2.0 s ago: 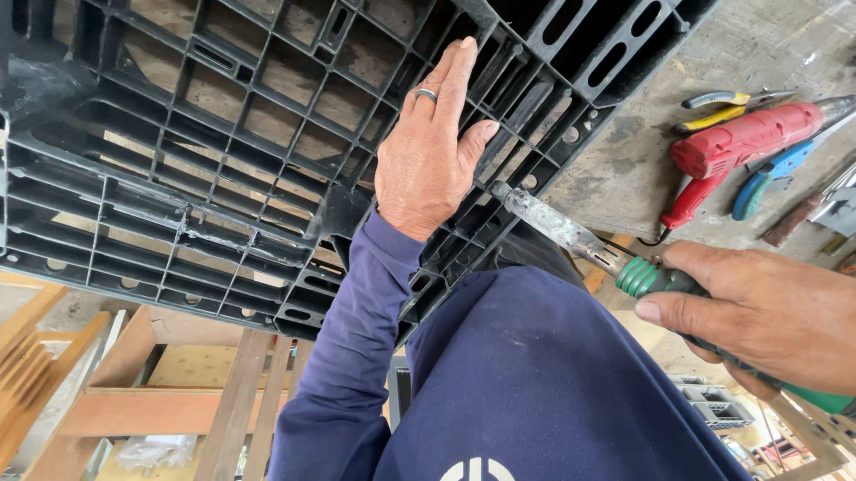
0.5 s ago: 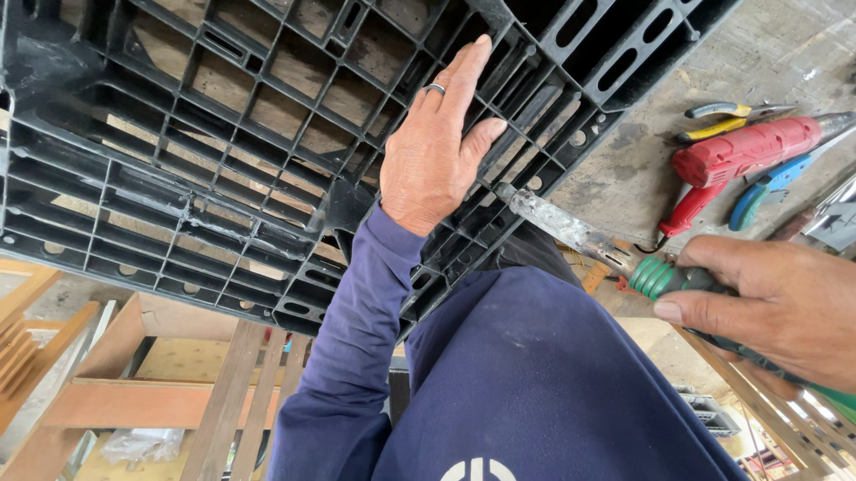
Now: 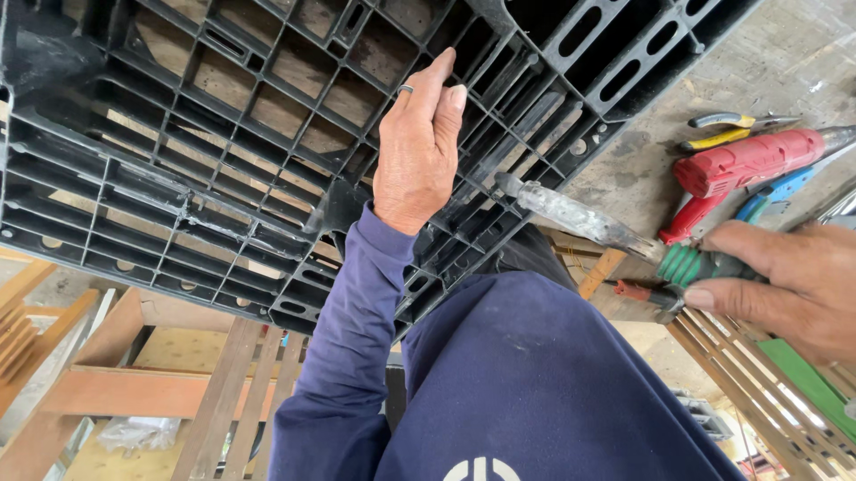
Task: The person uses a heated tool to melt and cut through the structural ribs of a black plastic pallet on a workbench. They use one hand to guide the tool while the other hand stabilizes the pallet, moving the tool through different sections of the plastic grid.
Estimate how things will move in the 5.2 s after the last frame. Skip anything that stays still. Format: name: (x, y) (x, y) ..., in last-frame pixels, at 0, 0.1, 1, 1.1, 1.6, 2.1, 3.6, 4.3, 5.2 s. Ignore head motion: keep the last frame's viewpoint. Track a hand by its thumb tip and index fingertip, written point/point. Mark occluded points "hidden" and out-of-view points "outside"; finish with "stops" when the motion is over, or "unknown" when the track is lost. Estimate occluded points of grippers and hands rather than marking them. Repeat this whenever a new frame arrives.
green-handled soldering iron: (678, 265) (671, 254) (670, 235) (688, 258) (620, 288) (616, 292) (617, 320) (591, 325) (607, 340)
left hand: (459, 91)/(449, 50) (460, 86)/(451, 48) (461, 84)/(454, 51) (462, 87)/(453, 54) (445, 86)/(436, 104) (440, 80)/(434, 103) (447, 77)/(442, 100) (460, 89)/(449, 115) (454, 92)/(454, 102)
right hand: (691, 290)/(692, 264) (672, 282)/(684, 248) (687, 266)/(706, 237) (698, 291)/(709, 256) (604, 313)/(622, 278) (605, 326)/(633, 277) (637, 339)/(612, 325) (646, 333)/(563, 344) (661, 345)/(584, 360)

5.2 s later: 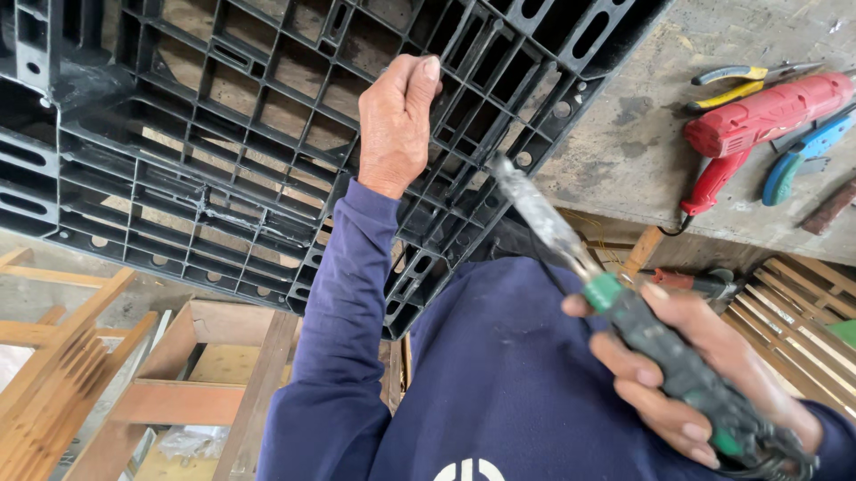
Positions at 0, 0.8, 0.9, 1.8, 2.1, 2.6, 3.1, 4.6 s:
green-handled soldering iron: (602, 291) (625, 247) (621, 243) (658, 182) (618, 170) (564, 168) (589, 179) (637, 218)
left hand: (433, 63)/(438, 76) (491, 215)/(434, 184) (489, 217)/(435, 185) (486, 212)/(433, 182) (487, 211)/(433, 182) stops
right hand: (657, 291)/(581, 314) (624, 284)/(617, 212) (621, 282)/(617, 208) (725, 221)/(664, 173) (693, 196)/(613, 172) (626, 192)/(559, 163) (654, 209)/(587, 172) (661, 257)/(649, 194)

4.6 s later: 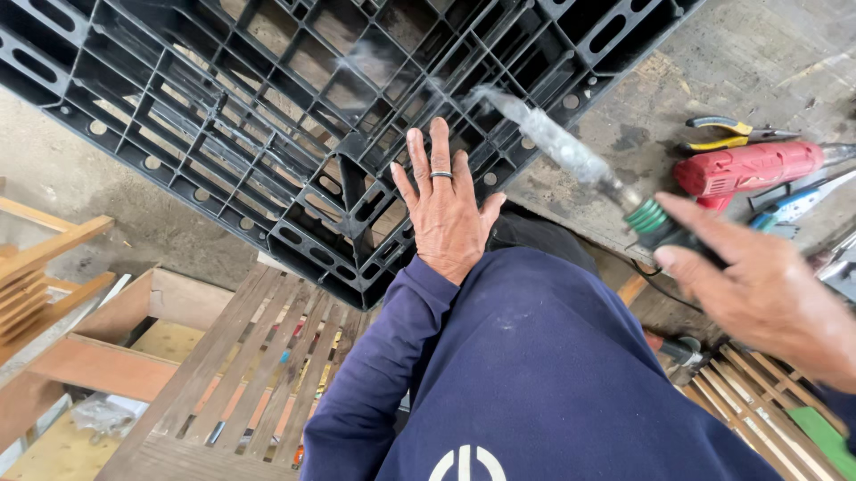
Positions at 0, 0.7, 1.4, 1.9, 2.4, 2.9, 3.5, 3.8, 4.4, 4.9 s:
green-handled soldering iron: (646, 216) (617, 221) (636, 255) (583, 245) (580, 216) (623, 213) (662, 112) (653, 139) (635, 118) (640, 52)
left hand: (505, 197)/(461, 157) (500, 198)/(460, 151) (489, 159)/(467, 126) (512, 92)/(521, 73) (505, 96)/(519, 84) (533, 44)/outside (622, 90)/(591, 31) (580, 126)/(563, 68) outside outside
right hand: (664, 255)/(661, 196) (629, 257)/(634, 203) (660, 284)/(643, 252) (614, 267)/(572, 293) (612, 233)/(574, 287) (595, 264)/(609, 219) (646, 154)/(651, 109) (635, 183)/(641, 150) (640, 175)/(643, 115) (664, 97)/(628, 67)

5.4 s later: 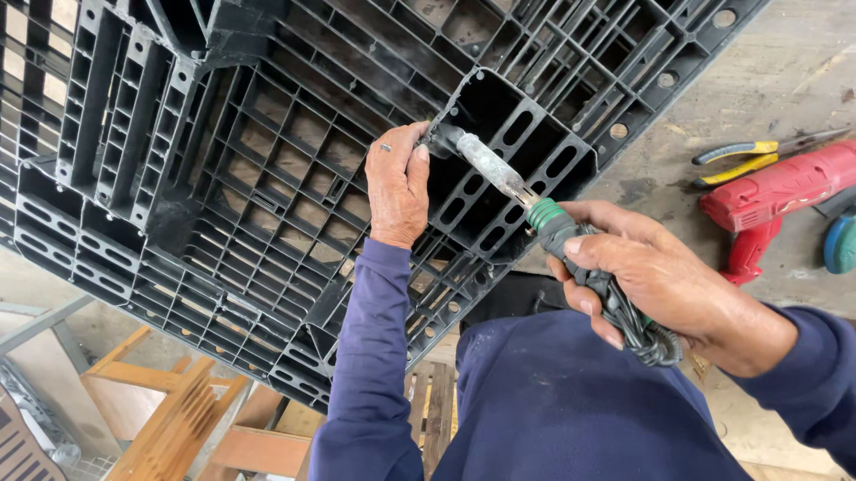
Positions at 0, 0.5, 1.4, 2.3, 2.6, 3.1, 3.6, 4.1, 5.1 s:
green-handled soldering iron: (543, 214) (541, 209) (541, 218) (544, 227) (545, 233) (569, 274) (544, 276) (543, 279) (542, 259)
left hand: (424, 146)/(426, 126) (428, 151)/(422, 125) (433, 149)/(427, 128) (432, 151)/(428, 125) (434, 154)/(428, 126) (440, 174)/(420, 134) (419, 178)/(418, 128) (419, 180)/(419, 130) (401, 194)/(393, 170)
right hand: (575, 242)/(545, 229) (579, 237)/(550, 237) (576, 250)/(543, 228) (574, 260)/(543, 226) (569, 275)/(548, 233) (564, 311)/(576, 259) (544, 307)/(562, 254) (546, 307)/(562, 259) (550, 287)/(556, 247)

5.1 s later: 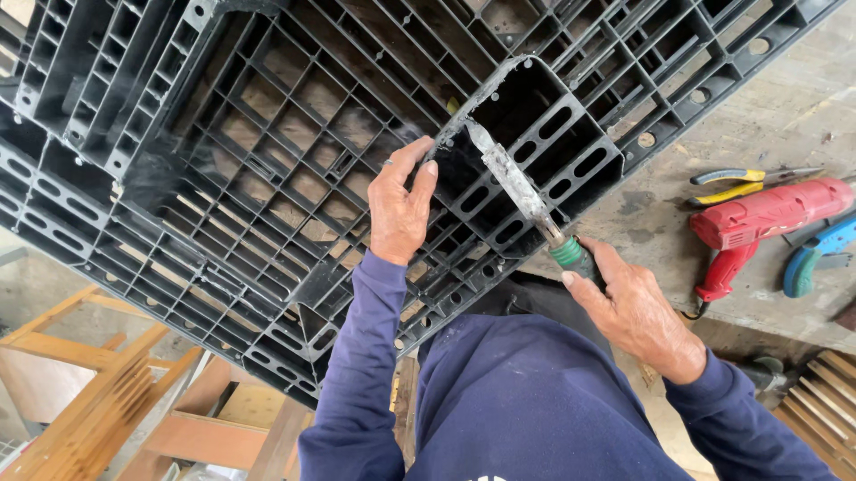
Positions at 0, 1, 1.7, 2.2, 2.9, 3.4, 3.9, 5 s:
green-handled soldering iron: (566, 251) (554, 274) (499, 272) (500, 273) (496, 276) (495, 277) (500, 275) (593, 331)
left hand: (433, 166)/(428, 141) (408, 157)/(417, 149) (411, 146)/(424, 136) (417, 148)/(427, 139) (414, 143)/(426, 133) (415, 143)/(430, 134) (410, 149)/(423, 135) (504, 213)/(503, 189)
right hand: (572, 280)/(580, 242) (557, 308)/(564, 274) (499, 300)/(516, 270) (494, 295)/(501, 291) (495, 295)/(495, 299) (493, 296)/(496, 309) (506, 294)/(502, 316) (579, 348)/(591, 319)

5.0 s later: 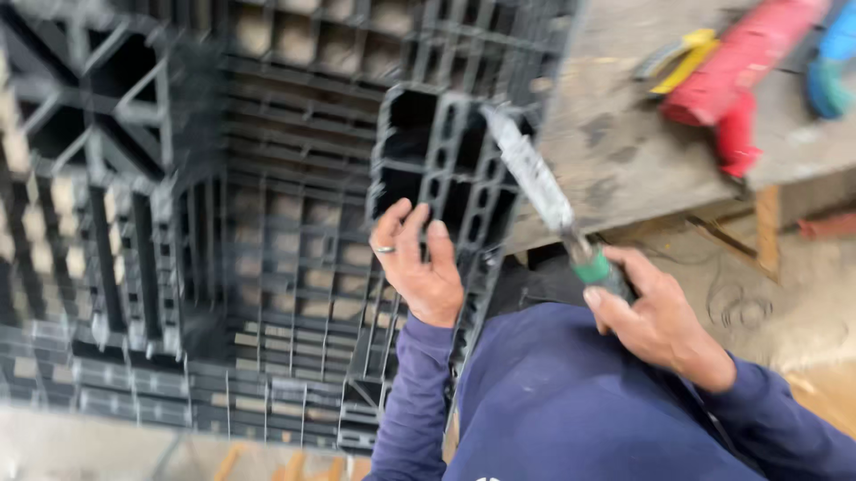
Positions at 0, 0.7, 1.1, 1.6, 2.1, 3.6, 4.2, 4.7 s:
green-handled soldering iron: (591, 267) (603, 170) (529, 182) (507, 189) (498, 200) (503, 220) (513, 215) (514, 162)
left hand: (441, 220)/(426, 203) (509, 178)/(492, 140) (487, 198)/(463, 181) (355, 127)/(367, 126) (360, 115)/(374, 118) (356, 111)/(377, 126) (359, 111)/(374, 122) (359, 109)/(379, 110)
right hand: (587, 290)/(586, 257) (623, 200)/(619, 148) (548, 204)/(543, 170) (526, 208)/(526, 197) (511, 213)/(523, 242) (521, 220)/(505, 255) (526, 237)/(534, 229) (553, 203)/(541, 139)

